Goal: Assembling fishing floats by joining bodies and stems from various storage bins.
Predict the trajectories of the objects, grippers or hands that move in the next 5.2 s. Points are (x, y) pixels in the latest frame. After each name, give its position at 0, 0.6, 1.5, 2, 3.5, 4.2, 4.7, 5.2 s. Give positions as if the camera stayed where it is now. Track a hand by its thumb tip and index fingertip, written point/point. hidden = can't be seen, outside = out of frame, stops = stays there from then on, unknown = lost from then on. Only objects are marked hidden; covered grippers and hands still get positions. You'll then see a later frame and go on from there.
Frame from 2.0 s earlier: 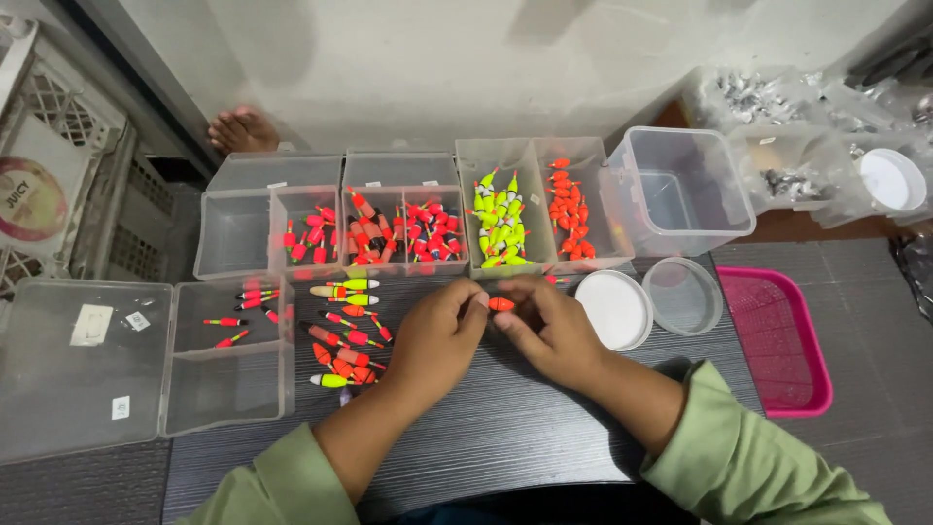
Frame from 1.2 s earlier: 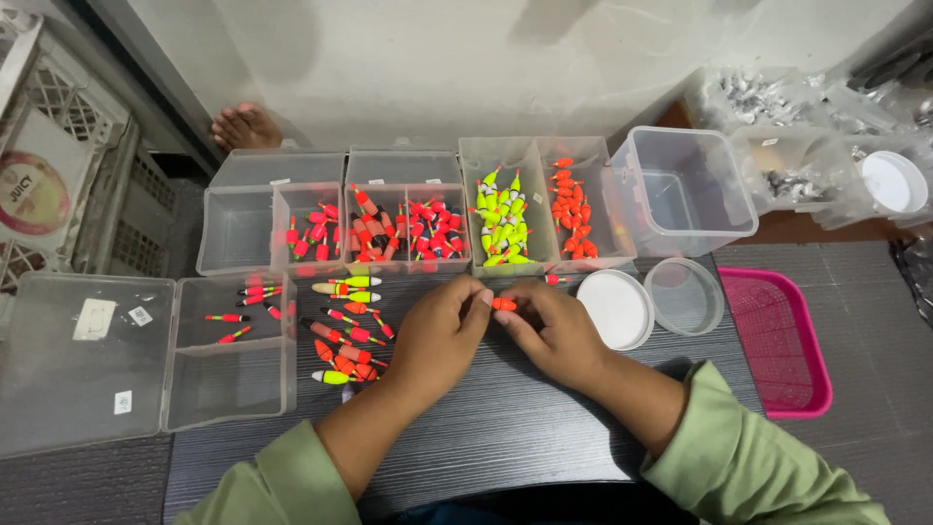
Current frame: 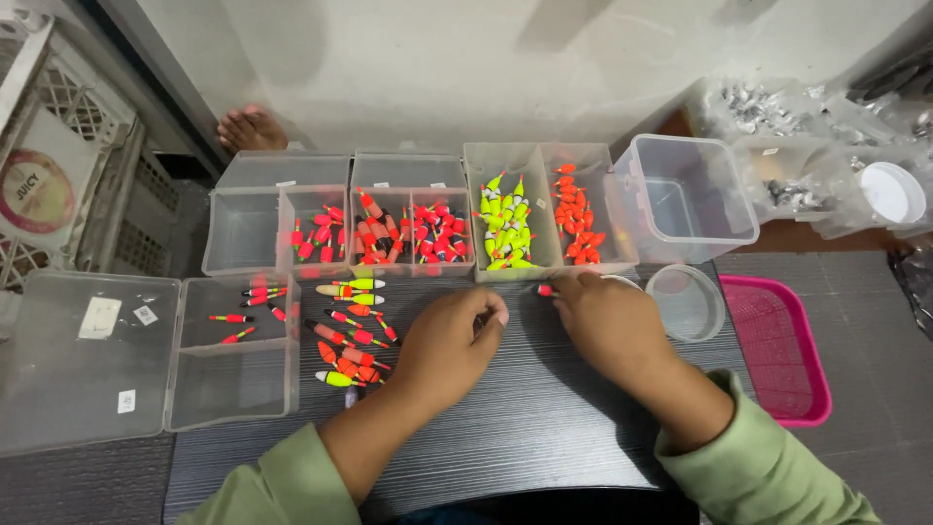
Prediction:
small pink and black float: (547, 290) (510, 312) (509, 309) (512, 309) (507, 312) (513, 265) hidden hidden
bunch of mixed floats: (353, 335) (353, 335) (353, 335) (353, 335) (353, 335) (353, 335) (353, 335) (338, 379)
left hand: (496, 319)/(502, 312) (498, 312)/(499, 329) (506, 316)/(506, 309) (500, 308)/(506, 301) (496, 311)/(501, 301) (514, 359)/(520, 324) (568, 510)/(564, 510) (571, 501)/(576, 499)
right hand: (563, 303)/(565, 289) (522, 320)/(528, 311) (525, 318)/(522, 315) (524, 314)/(521, 312) (523, 315)/(519, 308) (530, 278)/(531, 267) (379, 355)/(378, 325) (317, 428)/(285, 362)

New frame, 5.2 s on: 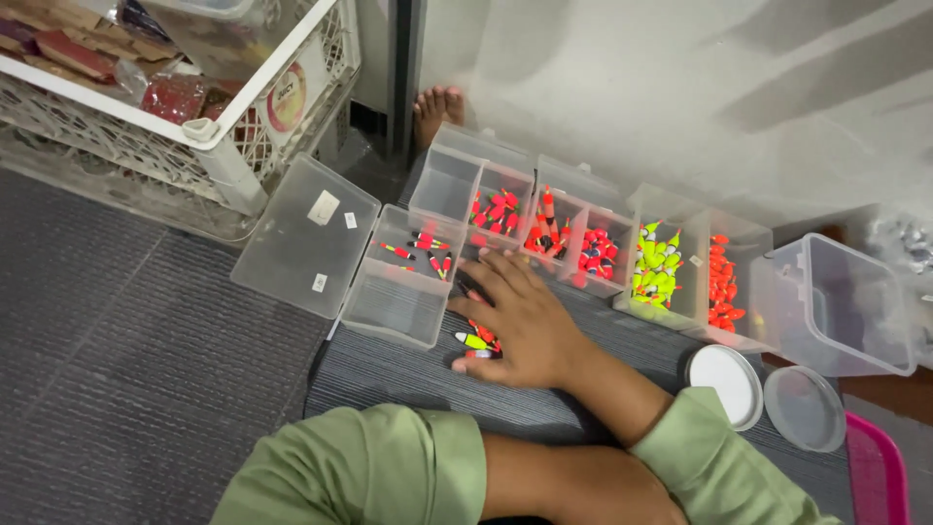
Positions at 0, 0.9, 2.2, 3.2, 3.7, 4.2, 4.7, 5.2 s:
bunch of mixed floats: (483, 332) (629, 334) (774, 314) stops
yellow float with white tip: (471, 341) (584, 351) (624, 344) (629, 344) (626, 338) (624, 334) (626, 335) hidden
left hand: outside (584, 339)/(576, 299) (634, 333)/(624, 334) (643, 336)/(632, 334) (640, 339)/(639, 328) (641, 337)/(643, 322) (638, 332)/(637, 322) (625, 320)/(636, 295)
right hand: (460, 365)/(454, 300) (604, 359)/(605, 327) (652, 349)/(643, 348) (654, 348)/(643, 342) (654, 345)/(642, 337) (653, 341)/(642, 332) (651, 339)/(642, 330) (672, 350)/(677, 339)

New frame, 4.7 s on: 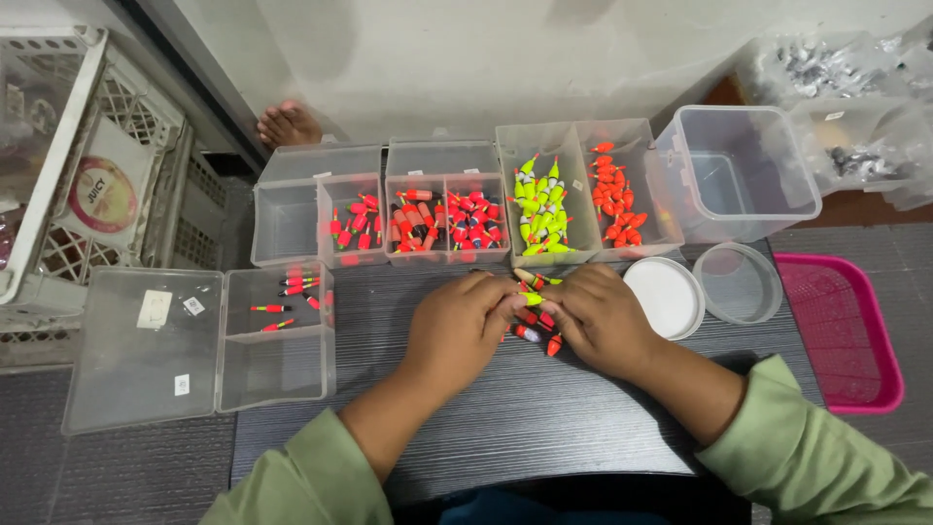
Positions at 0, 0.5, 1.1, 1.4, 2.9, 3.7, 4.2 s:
orange oval float: (554, 346) (554, 346) (533, 317) (531, 312) (529, 303) stops
left hand: (519, 304)/(521, 290) (506, 294)/(509, 263) (532, 319)/(518, 318) (535, 324)/(526, 307) (531, 316)/(532, 295) stops
right hand: (546, 299)/(537, 291) (570, 302)/(570, 289) (549, 320)/(547, 308) (551, 313)/(544, 303) (545, 307)/(540, 300) stops

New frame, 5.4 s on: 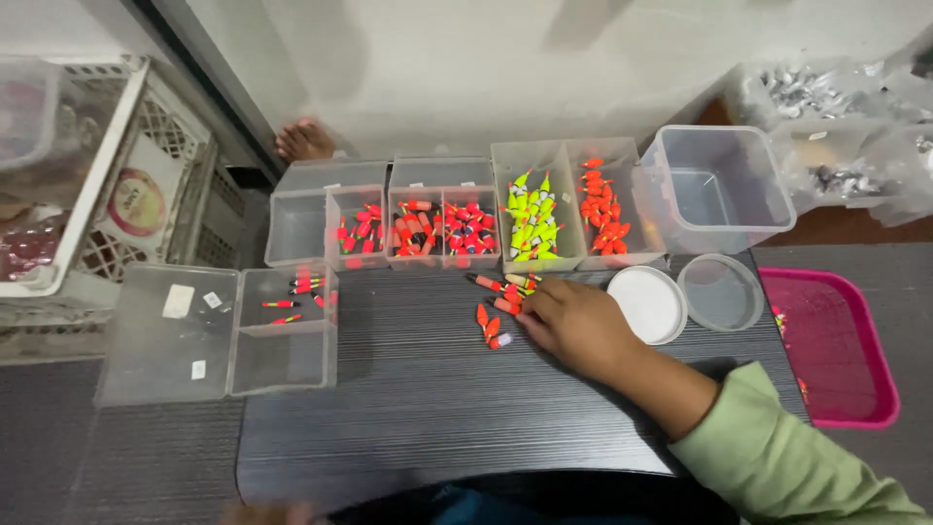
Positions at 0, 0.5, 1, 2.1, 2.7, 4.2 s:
salmon and black striped float: (487, 281) (487, 281) (487, 281) (529, 291) stops
right hand: (523, 317)/(531, 309) (521, 321)/(529, 311) (534, 311)/(540, 301) (550, 300)/(546, 292) stops

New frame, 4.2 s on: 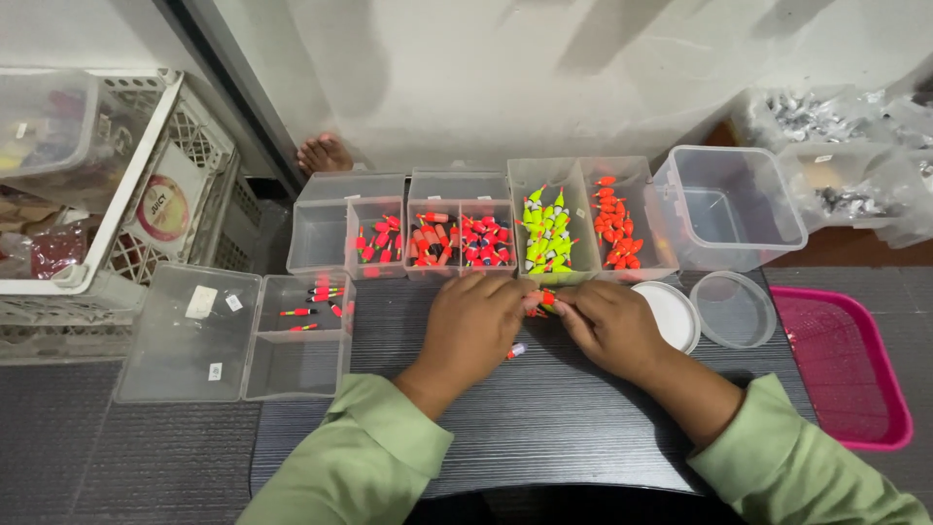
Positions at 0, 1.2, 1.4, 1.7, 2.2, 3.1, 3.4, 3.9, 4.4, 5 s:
orange oval float: hidden (519, 327) (525, 314) (536, 312) (541, 315) (547, 313) stops
left hand: (530, 305)/(533, 286) (499, 326)/(504, 315) (509, 319)/(504, 310) (522, 318)/(514, 314) (527, 315)/(520, 315) (532, 318)/(526, 318) (533, 319)/(525, 320) (533, 320)/(532, 312) stops
right hand: (561, 303)/(554, 296) (521, 347)/(523, 319) (526, 333)/(525, 303) (538, 321)/(534, 306) (542, 327)/(548, 307) (544, 331)/(550, 294) (544, 330)/(548, 295) (546, 324)/(548, 302) (546, 329)/(552, 297) (547, 323)/(546, 303)

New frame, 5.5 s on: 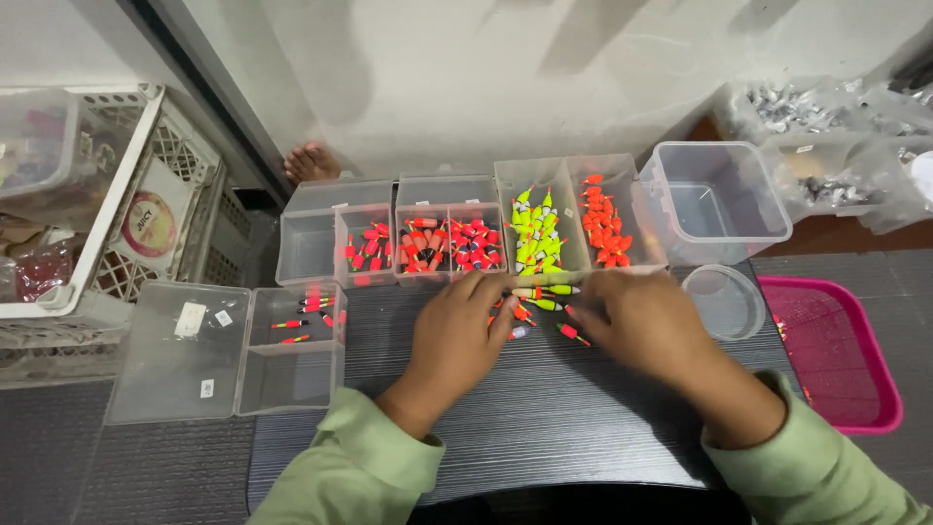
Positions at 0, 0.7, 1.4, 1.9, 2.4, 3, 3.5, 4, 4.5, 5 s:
pink float with black stem: (570, 332) (532, 318) (537, 312) stops
left hand: (516, 303)/(515, 285) (534, 327)/(521, 324) (532, 322)/(533, 301) (530, 323)/(528, 306) (538, 329)/(536, 300) (526, 322)/(531, 302) (528, 317)/(530, 292) (527, 320)/(533, 297) (530, 319)/(534, 292) (529, 316)/(526, 299)
right hand: (580, 319)/(592, 302) (551, 329)/(546, 313) (549, 320)/(545, 316) (548, 321)/(543, 314) (548, 320)/(545, 317) (545, 315)/(537, 309) stops

